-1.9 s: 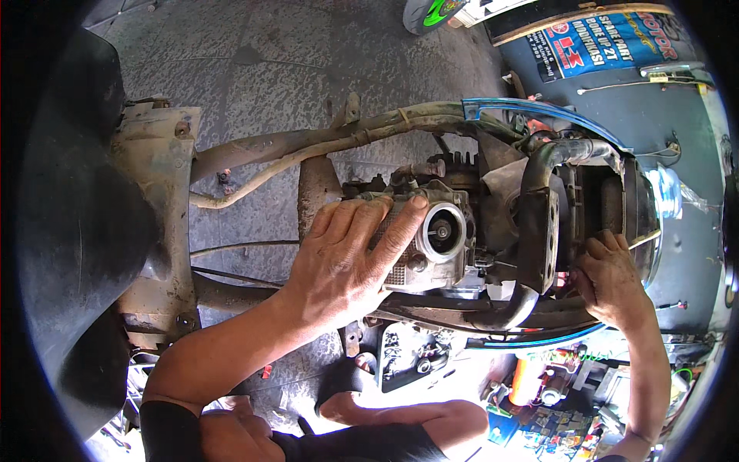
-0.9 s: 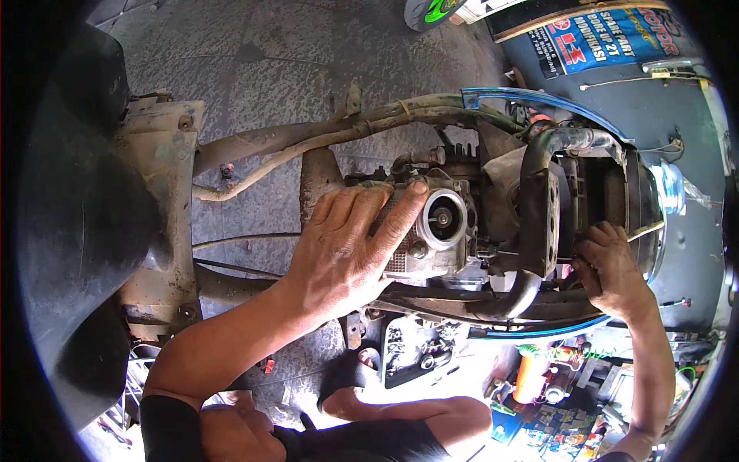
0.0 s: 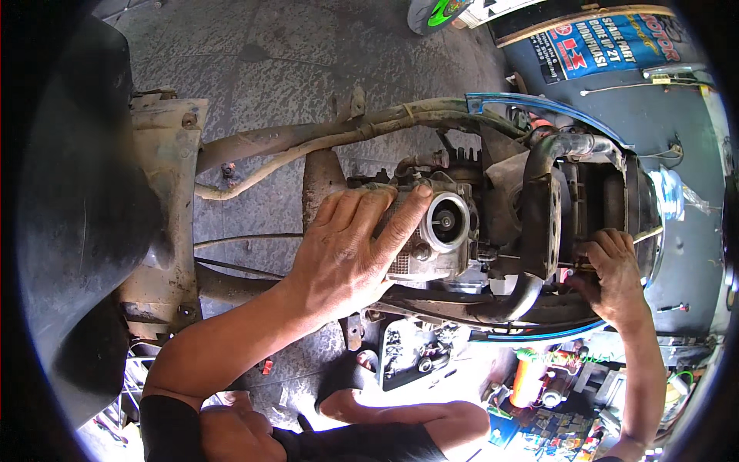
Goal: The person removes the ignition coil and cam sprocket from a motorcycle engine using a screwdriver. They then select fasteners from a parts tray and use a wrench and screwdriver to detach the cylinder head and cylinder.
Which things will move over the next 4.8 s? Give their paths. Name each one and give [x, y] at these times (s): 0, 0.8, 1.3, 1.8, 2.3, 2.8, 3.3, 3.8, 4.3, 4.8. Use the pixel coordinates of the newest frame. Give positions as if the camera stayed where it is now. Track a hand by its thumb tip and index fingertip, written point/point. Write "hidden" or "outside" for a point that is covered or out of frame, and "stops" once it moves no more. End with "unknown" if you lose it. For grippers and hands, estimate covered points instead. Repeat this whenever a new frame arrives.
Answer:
red and yellow screwdriver: [572, 264] [566, 268] [567, 268] [569, 267] [569, 264] [575, 257] [539, 432] [467, 447] [257, 368] [259, 361]
left hand: [376, 244]/[424, 186] [386, 256]/[425, 187] [391, 253]/[429, 184] [396, 272]/[425, 189] [391, 277]/[417, 177] [378, 265]/[401, 172] [461, 445]/[493, 412] [428, 459]/[449, 437] [255, 388]/[240, 379] [257, 384]/[243, 375]
right hand: [580, 278]/[584, 260] [575, 274]/[578, 265] [579, 273]/[580, 267] [581, 273]/[583, 263] [581, 270]/[582, 259] [603, 259]/[602, 243] [536, 450]/[546, 447] [466, 449]/[472, 443] [402, 372]/[401, 367] [389, 335]/[393, 329]

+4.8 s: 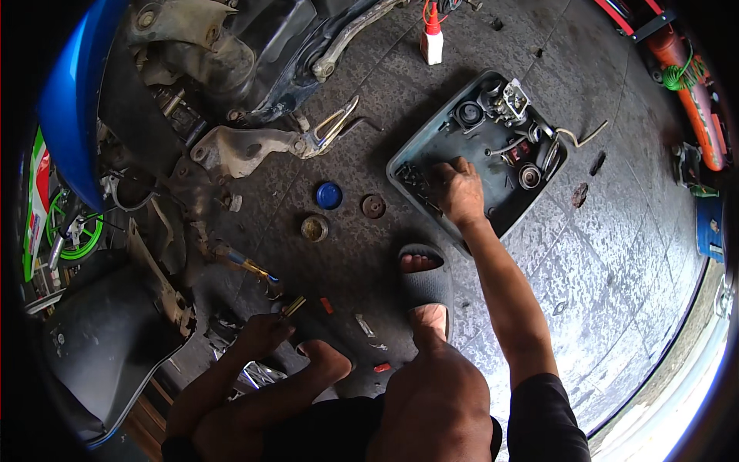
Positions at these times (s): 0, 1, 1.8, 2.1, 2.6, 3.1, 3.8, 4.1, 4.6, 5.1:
small metal bolt: hidden [450, 179] [460, 187] [547, 183] hidden hidden hidden hidden hidden hidden
left hand: [293, 331]/[286, 329] [292, 331]/[287, 328] [287, 329]/[282, 328] [281, 332]/[275, 334] stops
right hand: [437, 180]/[436, 169] [454, 172]/[447, 170] [470, 192]/[457, 176] [560, 185]/[546, 184] [474, 279]/[475, 277] [527, 182]/[533, 180] [537, 182]/[542, 179] [499, 196]/[504, 193] [572, 174]/[572, 173] [566, 196]/[567, 193]

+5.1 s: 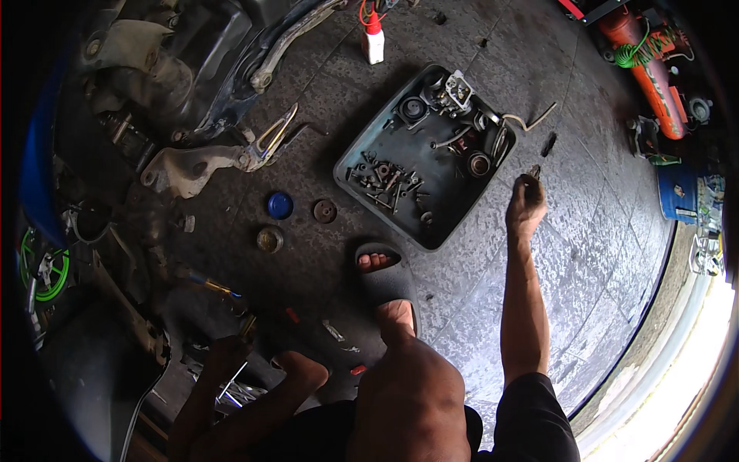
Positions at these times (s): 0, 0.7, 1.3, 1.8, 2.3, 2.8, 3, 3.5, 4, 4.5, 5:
red and yellow screwdriver: [248, 327] [245, 350] [273, 408] [250, 402] [225, 393] [225, 393] [225, 393] [225, 393] [225, 393] [225, 393] hidden
round brown metal sprocket plate: [324, 211] [347, 189] [251, 247] [139, 331] [113, 257] [114, 272] [109, 272] [160, 296] [217, 322] [102, 193] [104, 196]
left hand: [250, 349]/[244, 351] [258, 362]/[261, 374] [294, 401]/[297, 399] [129, 325]/[136, 318] [110, 277]/[88, 248] [123, 295]/[105, 260] [120, 289]/[99, 262] [170, 307]/[144, 281] [226, 335]/[207, 308] [108, 221]/[94, 191] [102, 222]/[95, 189]
right hand: [521, 179]/[522, 176] [370, 200]/[375, 178] [327, 201]/[327, 190] [142, 339]/[145, 320] [123, 244]/[125, 250] [119, 265]/[125, 264] [136, 286]/[143, 280] [231, 292]/[228, 292] [338, 266]/[333, 267] [236, 322]/[230, 310] [121, 261]/[120, 209]

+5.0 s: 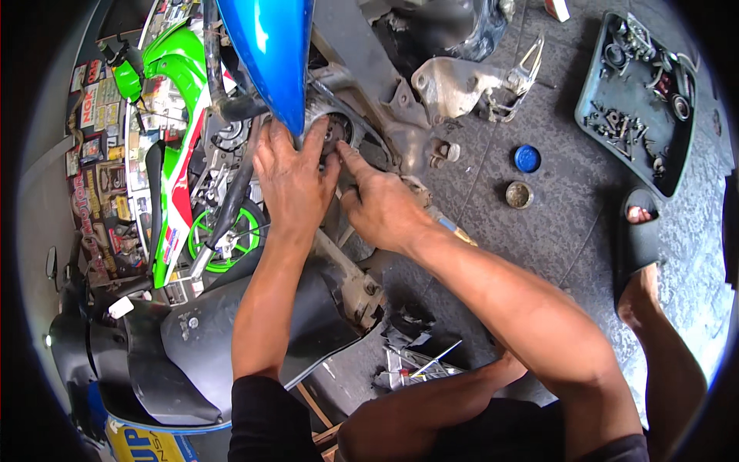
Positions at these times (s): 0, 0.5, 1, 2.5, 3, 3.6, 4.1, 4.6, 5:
left hand: [327, 156]/[323, 117] [323, 157]/[329, 118] [324, 156]/[326, 117] [337, 160]/[337, 129] [335, 152]/[334, 134] [339, 165]/[339, 132] [335, 155]/[336, 132] stops
right hand: [352, 193]/[353, 144] [346, 170]/[349, 133] [342, 147]/[347, 140] [340, 134]/[352, 137] [341, 137]/[353, 133] [340, 138]/[355, 139] [343, 133]/[355, 131] [339, 132]/[354, 138] [336, 136]/[350, 139]

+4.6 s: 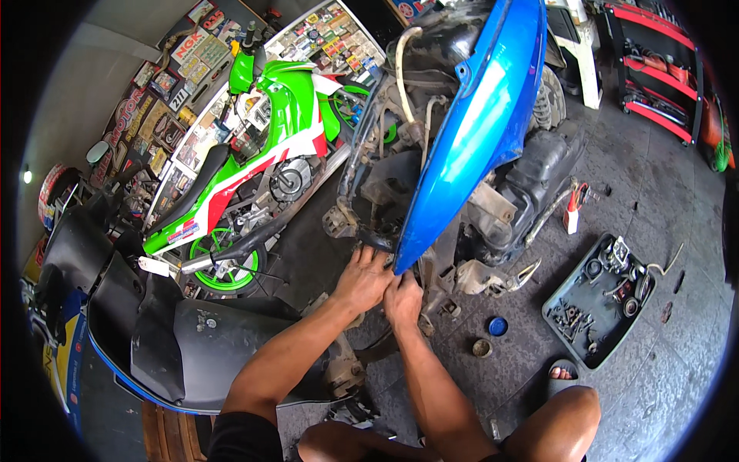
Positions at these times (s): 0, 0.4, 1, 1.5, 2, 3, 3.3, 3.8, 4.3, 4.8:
left hand: [384, 281]/[397, 263] [383, 280]/[395, 262] [379, 277]/[399, 261] [376, 280]/[396, 260] [383, 277]/[396, 259] [386, 305]/[387, 305] [391, 330]/[393, 333] [409, 440]/[415, 447] outside outside
right hand: [397, 268]/[401, 274] [395, 270]/[398, 274] [393, 268]/[396, 276] [393, 268]/[395, 274] [391, 270]/[395, 273] [405, 336]/[401, 341] [408, 362]/[407, 365] [483, 353]/[486, 352] [526, 334]/[535, 328] [502, 341]/[507, 341]

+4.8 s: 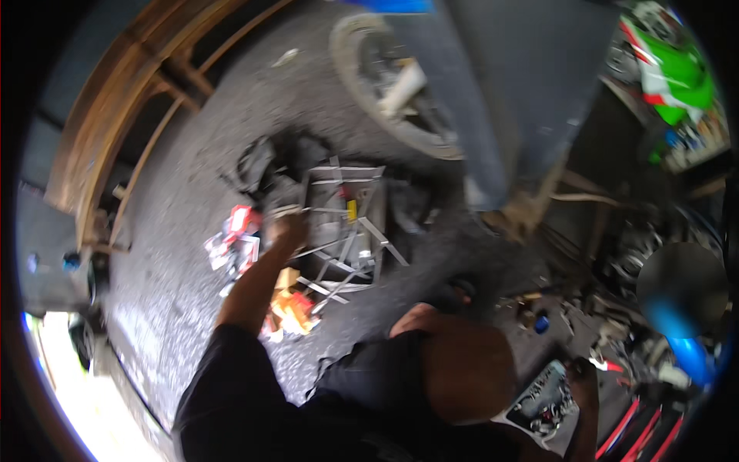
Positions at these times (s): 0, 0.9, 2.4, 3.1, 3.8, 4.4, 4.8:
long steel socket wrench: [289, 213] [626, 268] [605, 245] [600, 237] [604, 248] [646, 259] [632, 265]
left hand: [300, 225]/[293, 222] [645, 237]/[636, 241] [649, 235]/[643, 232] [636, 221]/[631, 221] [631, 236]/[629, 234] [656, 237]/[646, 246] [647, 240]/[638, 248]
right hand: [568, 368]/[566, 369] [619, 295]/[614, 301] [581, 246]/[571, 257] [580, 241]/[572, 248] [589, 247]/[585, 253] [648, 261]/[637, 269] [631, 276]/[620, 289]

